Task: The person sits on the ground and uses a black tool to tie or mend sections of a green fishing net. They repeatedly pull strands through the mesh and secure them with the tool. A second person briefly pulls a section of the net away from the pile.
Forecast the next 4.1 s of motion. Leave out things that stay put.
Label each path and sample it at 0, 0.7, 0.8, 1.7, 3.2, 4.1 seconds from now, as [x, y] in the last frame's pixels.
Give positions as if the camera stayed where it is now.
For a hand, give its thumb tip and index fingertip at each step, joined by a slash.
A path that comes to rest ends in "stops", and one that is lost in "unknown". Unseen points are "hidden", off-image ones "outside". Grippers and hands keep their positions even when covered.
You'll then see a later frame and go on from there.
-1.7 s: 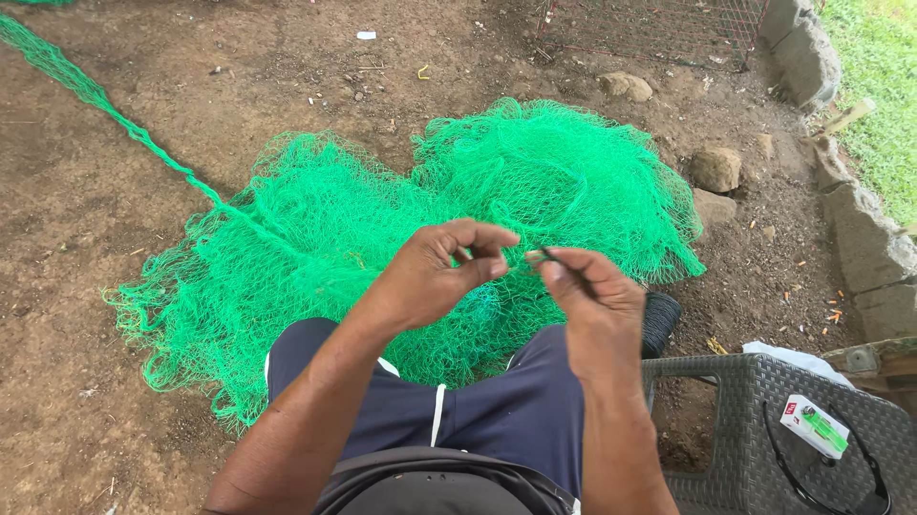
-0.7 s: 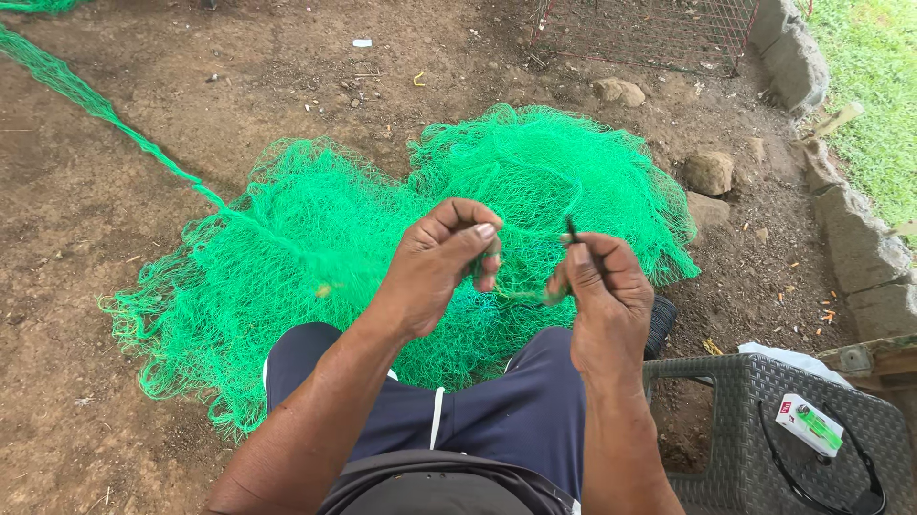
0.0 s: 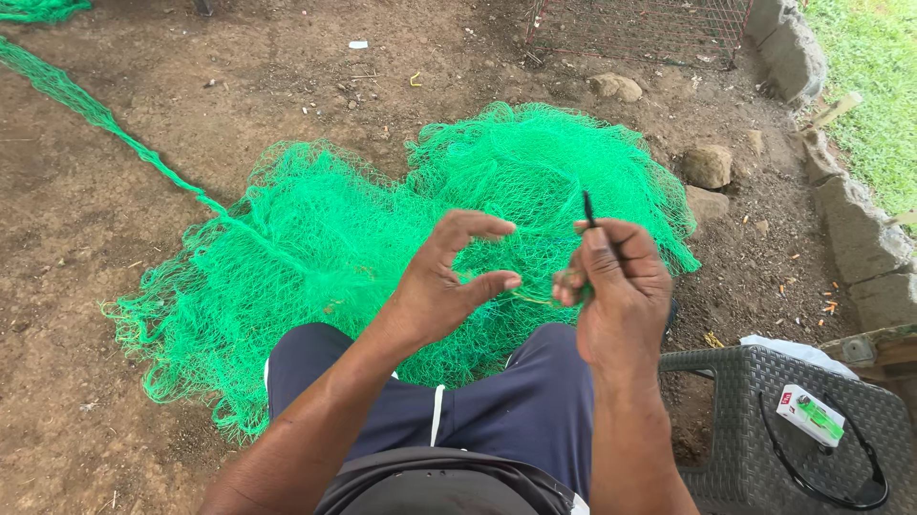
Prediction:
black cord with stiff tip: [590, 215] [652, 208] [661, 209] [635, 214] [585, 226] [543, 249]
left hand: [518, 285]/[510, 229] [493, 283]/[487, 244] [491, 282]/[490, 239] [473, 259]/[487, 243] [504, 242]/[515, 240] [514, 224]/[515, 230]
right hand: [599, 233]/[587, 230] [654, 231]/[642, 229] [664, 231]/[652, 227] [640, 234]/[630, 233] [591, 246]/[589, 242] [557, 254]/[545, 243]

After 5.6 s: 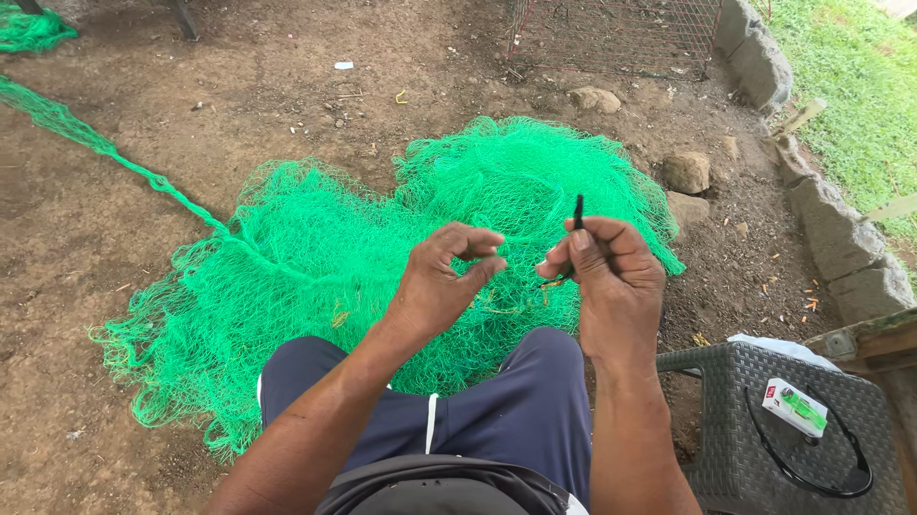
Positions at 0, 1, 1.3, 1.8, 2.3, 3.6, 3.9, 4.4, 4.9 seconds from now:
black cord with stiff tip: [579, 217] [608, 210] [605, 212] [582, 221] [543, 241] [508, 237] [555, 223] [603, 208] [630, 200]
left hand: [503, 265]/[500, 241] [482, 240]/[490, 231] [503, 276]/[506, 264] [486, 246]/[490, 254] [494, 253]/[494, 259] [503, 232]/[516, 236] [484, 235]/[492, 219] [515, 296]/[511, 221] [533, 348]/[532, 260]
right hand: [581, 237]/[574, 228] [608, 228]/[599, 225] [608, 233]/[596, 228] [587, 242]/[578, 237] [549, 253]/[547, 241] [512, 259]/[506, 246] [561, 243]/[556, 236] [600, 230]/[587, 221] [625, 222]/[611, 210]

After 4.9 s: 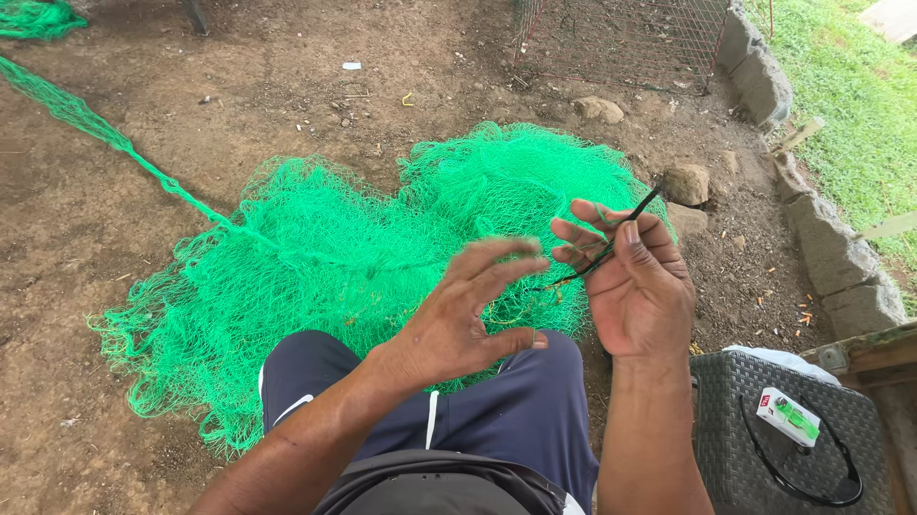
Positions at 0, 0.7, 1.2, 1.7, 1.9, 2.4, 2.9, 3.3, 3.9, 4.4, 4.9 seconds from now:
green fishing net: [415, 267] [416, 267] [419, 267] [419, 269] [417, 269] [418, 265] [416, 266] [415, 266] [416, 265] [410, 267] [385, 276]
black cord with stiff tip: [640, 207] [643, 208] [651, 211] [643, 214] [644, 212] [643, 210] [559, 228] [534, 237] [528, 239] [540, 255] [626, 230]
left hand: [539, 349]/[542, 262] [530, 265]/[542, 248] [532, 250]/[532, 251] [529, 249]/[534, 252] [528, 243]/[531, 247] [516, 296]/[523, 277] [515, 234]/[525, 235] [522, 227]/[536, 228] [510, 220]/[522, 215] [526, 231]/[539, 229] [492, 279]/[490, 250]
right hand: [634, 229]/[621, 217] [636, 231]/[618, 224] [646, 237]/[625, 229] [636, 239]/[621, 234] [641, 239]/[623, 237] [637, 234]/[621, 235] [565, 238]/[556, 224] [549, 252]/[539, 237] [557, 264]/[551, 244] [525, 265]/[520, 240] [632, 258]/[620, 242]

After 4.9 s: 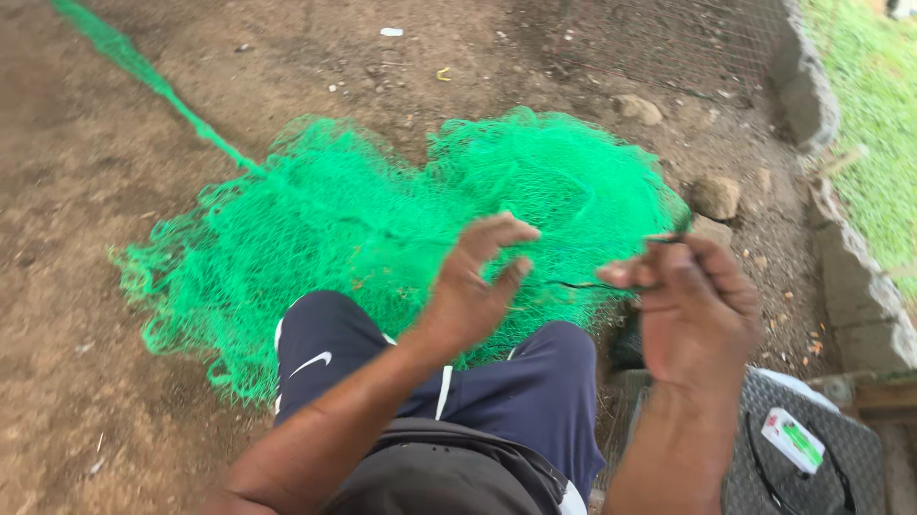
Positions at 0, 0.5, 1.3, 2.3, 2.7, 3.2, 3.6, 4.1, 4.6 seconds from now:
black cord with stiff tip: [681, 229] [728, 218] [680, 228] [563, 262] [646, 231] [653, 246] [639, 230] [604, 226] [615, 219]
left hand: [531, 263]/[533, 233] [468, 281]/[400, 235] [396, 180]/[399, 171] [578, 226]/[549, 250] [446, 238]/[433, 221] [482, 254]/[498, 255] [418, 209]/[422, 217] [345, 190]/[355, 193] [321, 146]/[331, 143]
right hand: [682, 258]/[673, 240] [719, 256]/[704, 252] [682, 249]/[668, 243] [570, 286]/[560, 278] [643, 257]/[628, 250] [652, 271]/[637, 262] [637, 250]/[628, 243] [603, 245]/[599, 240] [613, 233]/[607, 222]

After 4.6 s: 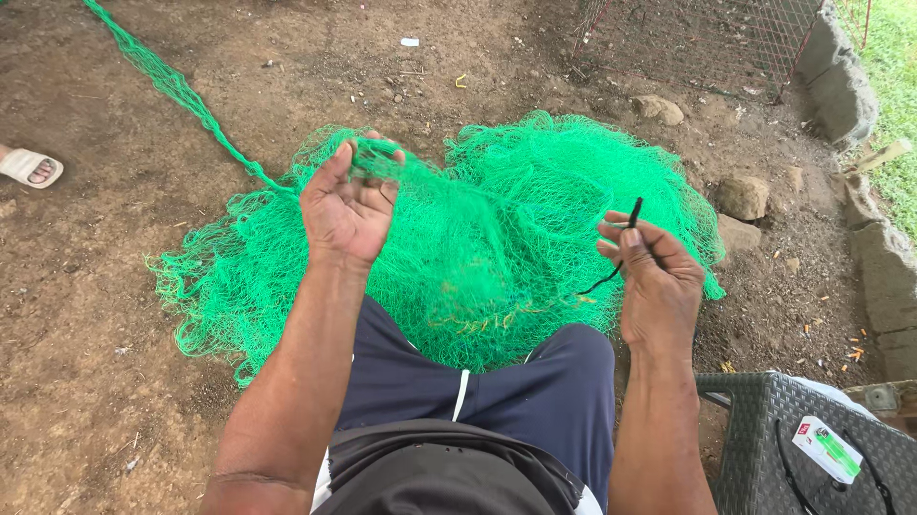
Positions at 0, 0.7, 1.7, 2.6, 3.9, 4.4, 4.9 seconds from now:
green fishing net: [450, 246] [444, 243] [425, 258] [447, 266] [467, 270] [470, 272] [463, 273]
black cord with stiff tip: [633, 216] [726, 178] [736, 256] [585, 262] [548, 266] [590, 255] [568, 270]
left hand: [340, 149]/[350, 145] [366, 179]/[337, 149] [344, 286]/[350, 291] [520, 304]/[523, 295] [498, 272]/[507, 275] [505, 285]/[514, 284] [497, 286]/[502, 283]
right hand: [631, 231]/[625, 219] [707, 198]/[695, 191] [707, 280]/[693, 279] [590, 285]/[579, 273] [555, 289]/[552, 277] [592, 275]/[588, 266] [578, 287]/[578, 276]

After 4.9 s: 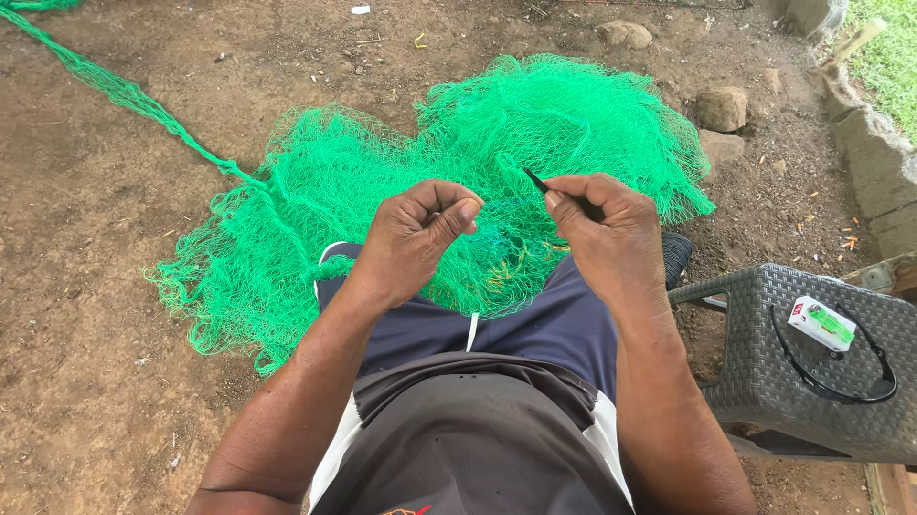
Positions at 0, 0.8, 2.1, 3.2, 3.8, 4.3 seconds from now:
green fishing net: [437, 203] [432, 206] [424, 198] stops
black cord with stiff tip: [537, 182] [500, 214] [531, 183] [533, 167] [531, 163] [514, 194]
left hand: [472, 209]/[477, 207] [482, 213]/[493, 202] [480, 232]/[488, 204] [466, 221]/[469, 199] [464, 229]/[467, 220] [458, 212]/[466, 203]
right hand: [548, 196]/[547, 186] [515, 223]/[512, 212] [538, 199]/[528, 191] [536, 180]/[527, 167] [542, 176]/[526, 158] [517, 200]/[512, 194]

